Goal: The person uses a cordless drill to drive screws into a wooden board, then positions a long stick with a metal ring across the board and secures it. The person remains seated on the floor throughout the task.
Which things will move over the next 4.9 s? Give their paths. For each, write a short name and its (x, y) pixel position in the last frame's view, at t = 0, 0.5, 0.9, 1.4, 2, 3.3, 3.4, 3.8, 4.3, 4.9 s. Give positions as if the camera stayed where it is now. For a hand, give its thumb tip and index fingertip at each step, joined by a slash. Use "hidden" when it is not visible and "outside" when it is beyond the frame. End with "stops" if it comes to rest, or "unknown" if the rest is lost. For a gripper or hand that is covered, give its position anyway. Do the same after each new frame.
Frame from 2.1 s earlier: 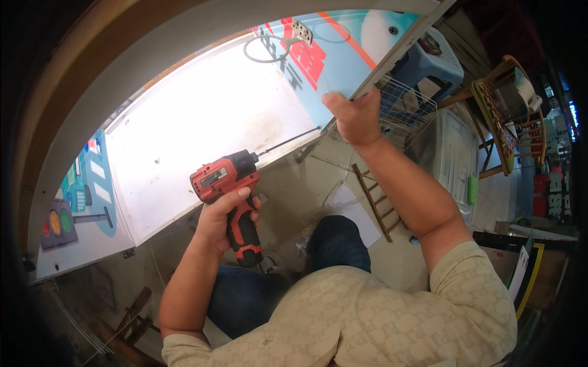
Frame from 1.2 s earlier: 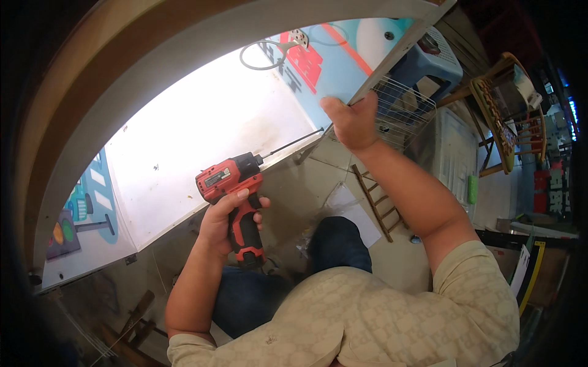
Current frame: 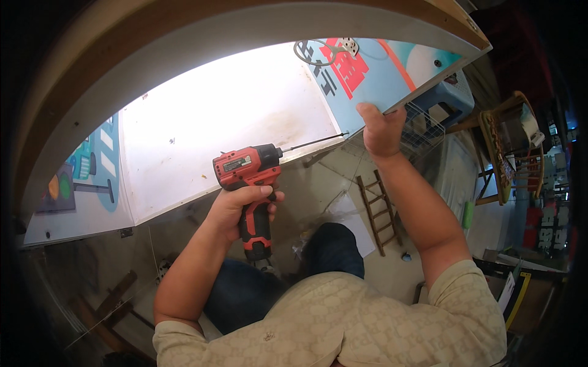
red and black cordless drill: (251, 181) (251, 182) (251, 182) (253, 181) (255, 179) (196, 220) (195, 219) (203, 217) (201, 224) (220, 254)
left hand: (266, 189)/(273, 182) (268, 182)/(274, 179) (270, 184)/(274, 181) (272, 182)/(276, 181) (275, 181)/(279, 179) (207, 212)/(217, 199) (207, 210)/(218, 198) (211, 202)/(220, 192) (195, 202)/(207, 191) (219, 239)/(222, 198)
right hand: (362, 105)/(365, 95) (366, 101)/(368, 94) (366, 102)/(368, 92) (365, 106)/(367, 92) (367, 102)/(369, 93) (352, 113)/(354, 100) (351, 113)/(353, 100) (341, 113)/(343, 99) (345, 103)/(346, 88) (310, 230)/(327, 172)

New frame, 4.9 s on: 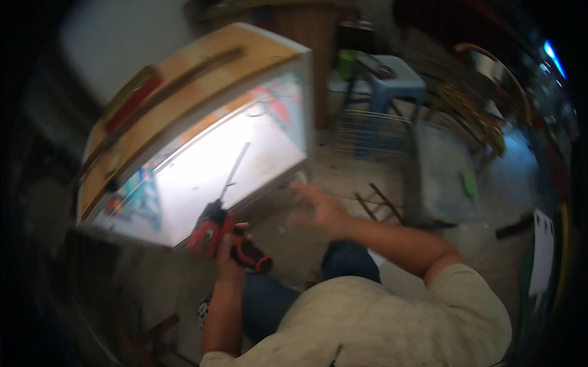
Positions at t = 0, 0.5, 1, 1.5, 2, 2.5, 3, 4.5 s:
red and black cordless drill: (221, 237) (384, 205) (443, 187) (443, 191) (439, 187) (437, 195) stops
left hand: (225, 236)/(228, 214) (290, 199)/(279, 164) (264, 129)/(260, 116) (265, 137)/(260, 116) (271, 138)/(260, 113) (188, 199)/(171, 192) (169, 205)/(163, 198) (238, 222)/(228, 212)
right hand: (292, 225)/(294, 182) (382, 224)/(391, 191) (447, 201)/(451, 190) (447, 199)/(450, 188) (438, 187)/(446, 167) (389, 227)/(388, 208) (391, 233)/(390, 216) (359, 188)/(361, 189)

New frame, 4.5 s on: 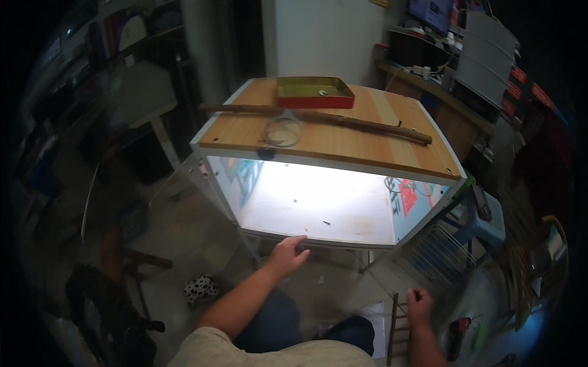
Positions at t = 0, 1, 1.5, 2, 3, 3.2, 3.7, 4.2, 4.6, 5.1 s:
wooden stick with metal ring: (317, 117) (319, 114) (318, 108) (318, 246) (321, 221) (321, 217) (323, 214) stops
left hand: (308, 252)/(305, 238) (299, 251)/(295, 237) (299, 250)/(294, 236) (310, 272)/(314, 241) (285, 204)/(294, 210) (285, 200)/(293, 204) (287, 197)/(293, 200) (287, 196)/(293, 199) (291, 199)/(298, 200) (295, 200)/(301, 202)
right hand: (409, 292)/(409, 293) (416, 137)/(416, 127) (430, 127)/(427, 122) (446, 274)/(446, 261) (405, 245)/(398, 243) (403, 239)/(395, 239) (405, 233)/(396, 232) (408, 227)/(398, 227) (408, 228)/(398, 228) (408, 234)/(415, 223)

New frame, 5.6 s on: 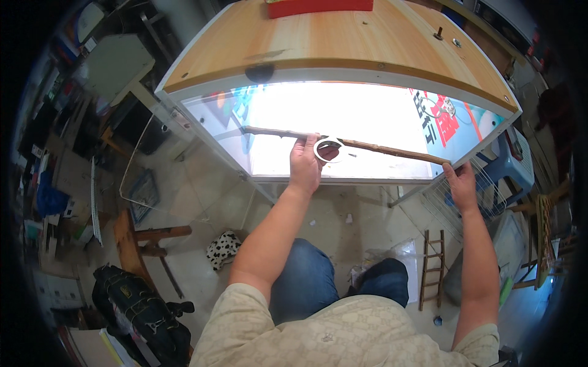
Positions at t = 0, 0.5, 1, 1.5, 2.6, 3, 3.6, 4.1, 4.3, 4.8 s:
wooden stick with metal ring: (346, 142) (351, 144) (347, 143) (348, 143) (341, 141) (341, 141) (351, 165) (388, 224) (392, 233) (390, 242)
left hand: (312, 134)/(318, 135) (305, 135)/(311, 134) (310, 134)/(315, 134) (313, 133)/(320, 135) (313, 133)/(321, 135) (313, 133)/(322, 135) (319, 139)/(330, 144) (385, 237)/(385, 230) (383, 242)/(386, 234) (374, 245)/(382, 236)
right hand: (445, 165)/(448, 157) (439, 167)/(443, 156) (440, 167)/(444, 160) (443, 164)/(445, 160) (410, 160)/(409, 146) (411, 159)/(414, 147) (416, 218)/(425, 217) (415, 241)/(420, 224) (407, 244)/(411, 233) (411, 257)/(410, 250)

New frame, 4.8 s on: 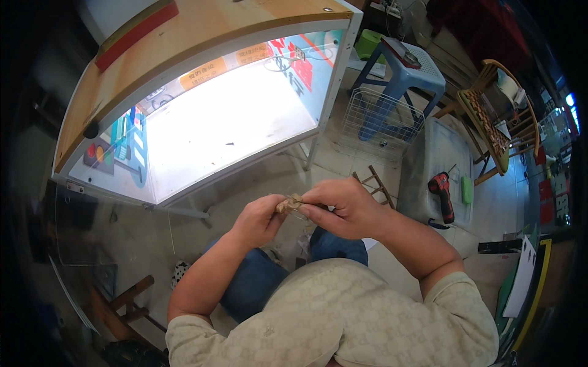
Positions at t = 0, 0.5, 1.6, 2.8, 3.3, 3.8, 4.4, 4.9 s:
red and black cordless drill: (442, 192) (442, 192) (398, 230) (371, 230) (368, 232) (368, 230) (369, 228) (371, 225)
wooden stick with metal ring: (289, 205) (296, 217) (256, 206) (249, 214) (248, 214) (246, 214) (247, 219) (242, 213)
left hand: (285, 214)/(287, 202) (294, 223)/(300, 200) (225, 180)/(244, 163) (212, 193)/(230, 174) (211, 194)/(229, 174) (205, 192)/(222, 172) (222, 192)/(229, 177) (233, 198)/(231, 174)
right hand: (307, 211)/(302, 205) (329, 215)/(330, 202) (375, 254)/(368, 224) (345, 246)/(338, 231) (343, 250)/(335, 237) (342, 247)/(334, 235) (339, 244)/(332, 236) (338, 244)/(333, 228)

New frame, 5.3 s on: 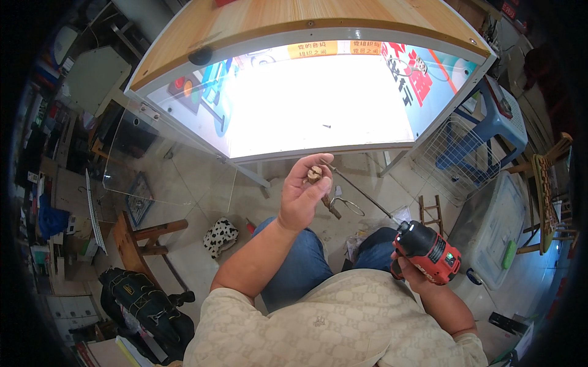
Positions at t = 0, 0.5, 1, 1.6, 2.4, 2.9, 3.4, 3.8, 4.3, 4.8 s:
red and black cordless drill: (426, 252) (425, 248) (426, 230) (407, 180) (402, 180) (401, 180) (351, 137) (342, 128) (344, 125) (355, 129)
wooden stick with metal ring: (324, 197) (335, 202) (326, 199) (326, 204) (324, 195) (322, 194) (323, 197) (325, 200) (335, 198) (348, 186)
left hand: (323, 182)/(329, 156) (275, 167)/(294, 159) (285, 166)/(305, 164) (276, 156)/(298, 154) (261, 148)/(274, 145) (251, 153)/(266, 153) (250, 152)/(263, 152) (246, 155)/(256, 156) (226, 158)/(234, 157) (219, 161)/(223, 160)
right hand: (395, 261)/(397, 247) (397, 255)/(397, 245) (403, 240)/(405, 223) (391, 191)/(396, 180) (387, 191)/(392, 182) (386, 194)/(389, 184) (360, 148)/(360, 118) (353, 129)/(343, 108) (370, 150)/(365, 125) (438, 212)/(440, 192)

